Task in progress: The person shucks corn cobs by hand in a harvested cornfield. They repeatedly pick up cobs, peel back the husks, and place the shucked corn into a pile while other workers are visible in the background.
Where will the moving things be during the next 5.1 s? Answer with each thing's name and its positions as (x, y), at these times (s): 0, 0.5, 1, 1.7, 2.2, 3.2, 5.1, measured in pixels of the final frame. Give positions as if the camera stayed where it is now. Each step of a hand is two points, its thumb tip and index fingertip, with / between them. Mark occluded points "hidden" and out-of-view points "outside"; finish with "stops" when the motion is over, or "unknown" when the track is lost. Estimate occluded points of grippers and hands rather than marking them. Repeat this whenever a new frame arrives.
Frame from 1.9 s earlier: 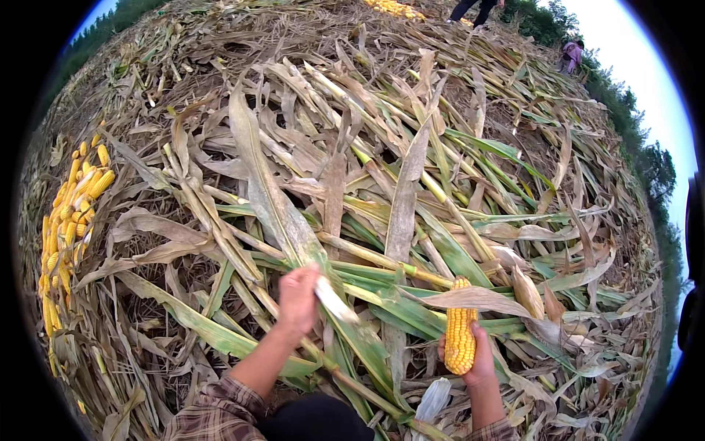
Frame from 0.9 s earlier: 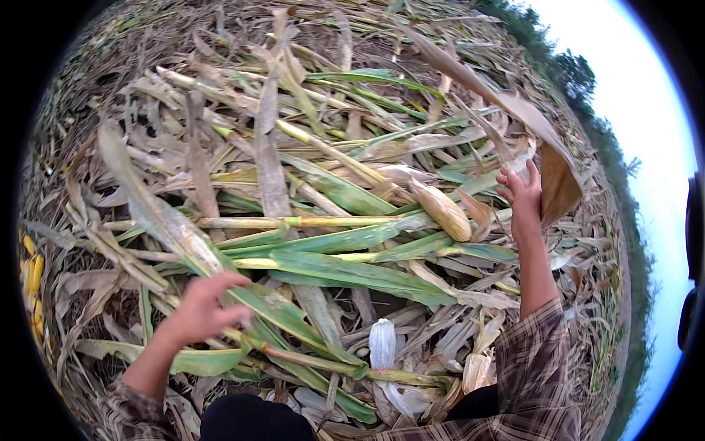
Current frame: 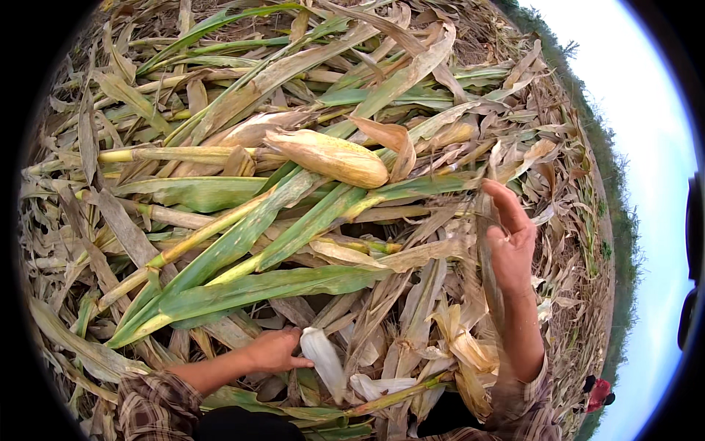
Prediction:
corn ear with pale husk: hidden hidden hidden hidden (407, 279) (398, 309) (386, 327)
corn stalk with green leaves: (259, 261) (259, 261) (329, 300) (265, 303) stops
left hand: (311, 359)/(299, 338) (326, 318)/(325, 278) (319, 330)/(305, 286) (323, 328)/(294, 311) (322, 353)/(298, 344) (386, 271)/(381, 268) (374, 261)/(385, 271)
right hand: (492, 230)/(490, 189) (377, 287)/(380, 276) (370, 363)/(371, 337) (455, 319)/(449, 318) (406, 282)/(403, 283) (422, 322)/(420, 327) (397, 333)/(389, 312)

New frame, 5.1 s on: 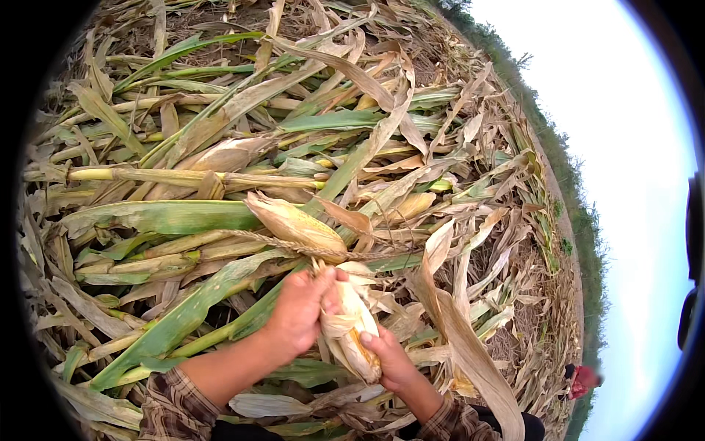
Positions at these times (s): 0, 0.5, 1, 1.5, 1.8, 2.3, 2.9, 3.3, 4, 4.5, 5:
corn ear with pale husk: (350, 329) (359, 261) (354, 246) (348, 268) (352, 270) (324, 256) (321, 262) (341, 298) (241, 316) (256, 331) (254, 334)
left hand: (333, 268)/(344, 277) (366, 343)/(352, 320) (342, 312)/(337, 318) (348, 328)/(336, 325) (301, 287)/(291, 285) (332, 324)/(326, 329) (326, 332)/(327, 330) (123, 225)/(133, 225) (210, 279)/(223, 260) (234, 291)/(248, 280) (239, 293)/(241, 277)
right hand: (361, 334)/(351, 318) (382, 281)/(362, 258) (365, 269)/(361, 241) (368, 272)/(352, 251) (377, 258)/(344, 254) (362, 247)/(322, 240) (354, 250)/(304, 251) (357, 285)/(330, 286) (262, 353)/(269, 317) (284, 340)/(289, 339) (277, 355)/(284, 348)

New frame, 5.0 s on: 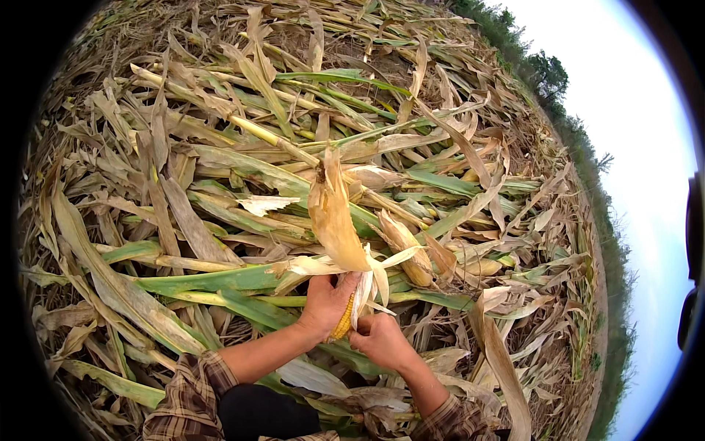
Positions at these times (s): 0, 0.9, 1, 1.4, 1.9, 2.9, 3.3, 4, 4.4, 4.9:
corn ear with pale husk: (345, 309) (344, 306) (344, 303) (339, 306) (332, 304) (332, 310) (328, 312) (331, 299) (348, 316) (318, 314)
left hand: (357, 270)/(357, 263) (352, 281)/(366, 287) (351, 279)/(363, 281) (354, 281)/(351, 262) (336, 270)/(351, 276) (340, 290)/(353, 289) (332, 286)/(350, 292) (328, 278)/(344, 271) (314, 242)/(326, 236) (294, 194)/(307, 195)
right hand: (352, 333)/(357, 332) (416, 281)/(411, 276) (375, 325)/(374, 320) (346, 340)/(346, 336) (355, 318)/(350, 316) (342, 336)/(344, 335) (343, 338)/(346, 340) (389, 271)/(385, 258) (364, 321)/(345, 295) (334, 295)/(299, 292)

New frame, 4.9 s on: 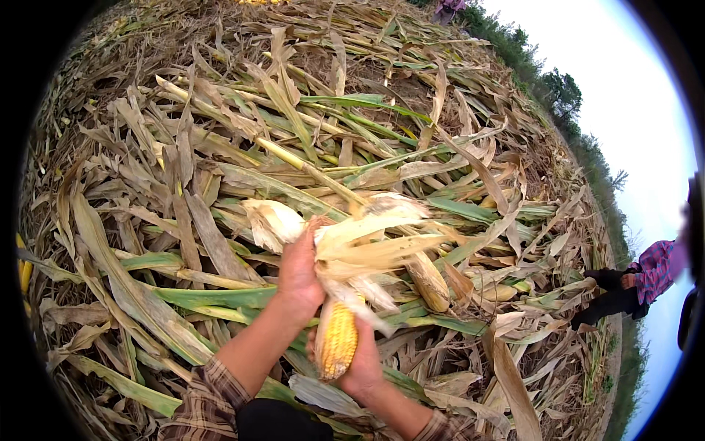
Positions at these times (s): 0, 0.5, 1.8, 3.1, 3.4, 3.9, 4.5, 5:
corn ear with pale husk: (337, 335) (488, 285) hidden hidden hidden hidden hidden hidden
corn ear with golden husk: (427, 280) (427, 280) (427, 280) (437, 328) (468, 343) (452, 353) (478, 345) (472, 325)
bunch of pale corn husks: (347, 243) (375, 401) (343, 404) stops
left hand: (318, 220)/(330, 221) (325, 425)/(332, 409) unknown
right hand: (354, 318)/(320, 313) (512, 289)/(485, 271) (391, 296)/(389, 280) (402, 349)/(431, 332) (457, 342)/(454, 322) (437, 328)/(441, 328) (517, 320)/(510, 321) (465, 314)/(462, 310)

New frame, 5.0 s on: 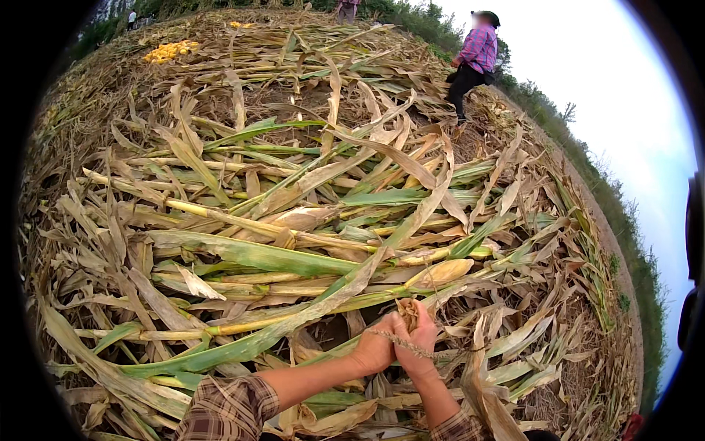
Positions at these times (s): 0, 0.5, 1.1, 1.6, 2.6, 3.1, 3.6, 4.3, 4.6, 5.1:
corn ear with golden husk: (407, 320) (385, 323) (355, 306) (324, 278) hidden hidden hidden hidden hidden hidden
corn ear with tan husk: hidden hidden hidden hidden (384, 364) (384, 364) (365, 350) (331, 321) (343, 351) (340, 369)
left hand: (406, 341)/(402, 320) (394, 341)/(371, 307) (361, 294)/(360, 300) (340, 274)/(336, 269) (380, 303)/(371, 284) (384, 378)/(376, 372) (441, 343)/(426, 332) (434, 321)/(426, 313) (422, 322)/(423, 325) (402, 338)/(406, 336)
right hand: (406, 307)/(404, 304) (414, 296)/(405, 296) (368, 333)/(358, 339) (314, 330)/(310, 318) (485, 401)/(479, 402) (483, 321)/(486, 319) (437, 317)/(432, 312) (443, 324)/(429, 310) (445, 330)/(440, 323) (440, 354)/(440, 346)

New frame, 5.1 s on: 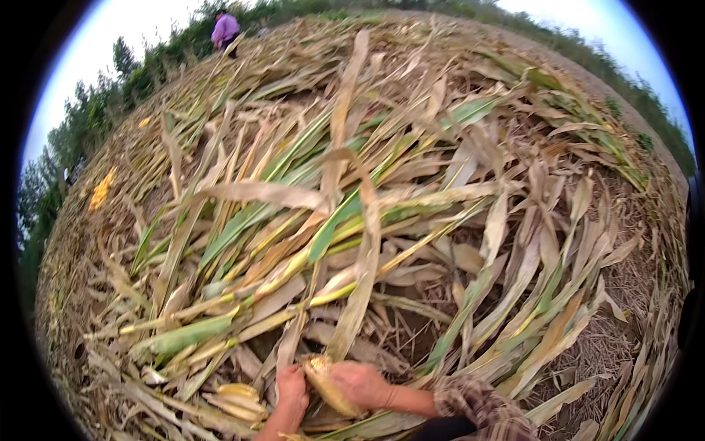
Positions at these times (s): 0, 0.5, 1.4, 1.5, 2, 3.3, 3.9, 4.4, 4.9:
corn ear with tan husk: (333, 387) (326, 359) (408, 295) (386, 304) (339, 337) (344, 337) (340, 346) (284, 338) (296, 343)
left hand: (309, 366)/(313, 362) (303, 348)/(307, 349) (378, 423)/(366, 421) (335, 417)/(333, 409) (319, 325)/(330, 324) (359, 367)/(343, 337) (358, 363)/(342, 344) (270, 311)/(282, 317) (278, 322)/(290, 326)
right hand: (334, 383)/(335, 372) (318, 390)/(324, 356) (410, 279)/(396, 285) (401, 282)/(389, 280) (331, 353)/(347, 302) (351, 313)/(336, 313) (343, 319)/(336, 319) (337, 370)/(334, 376) (320, 370)/(320, 369)

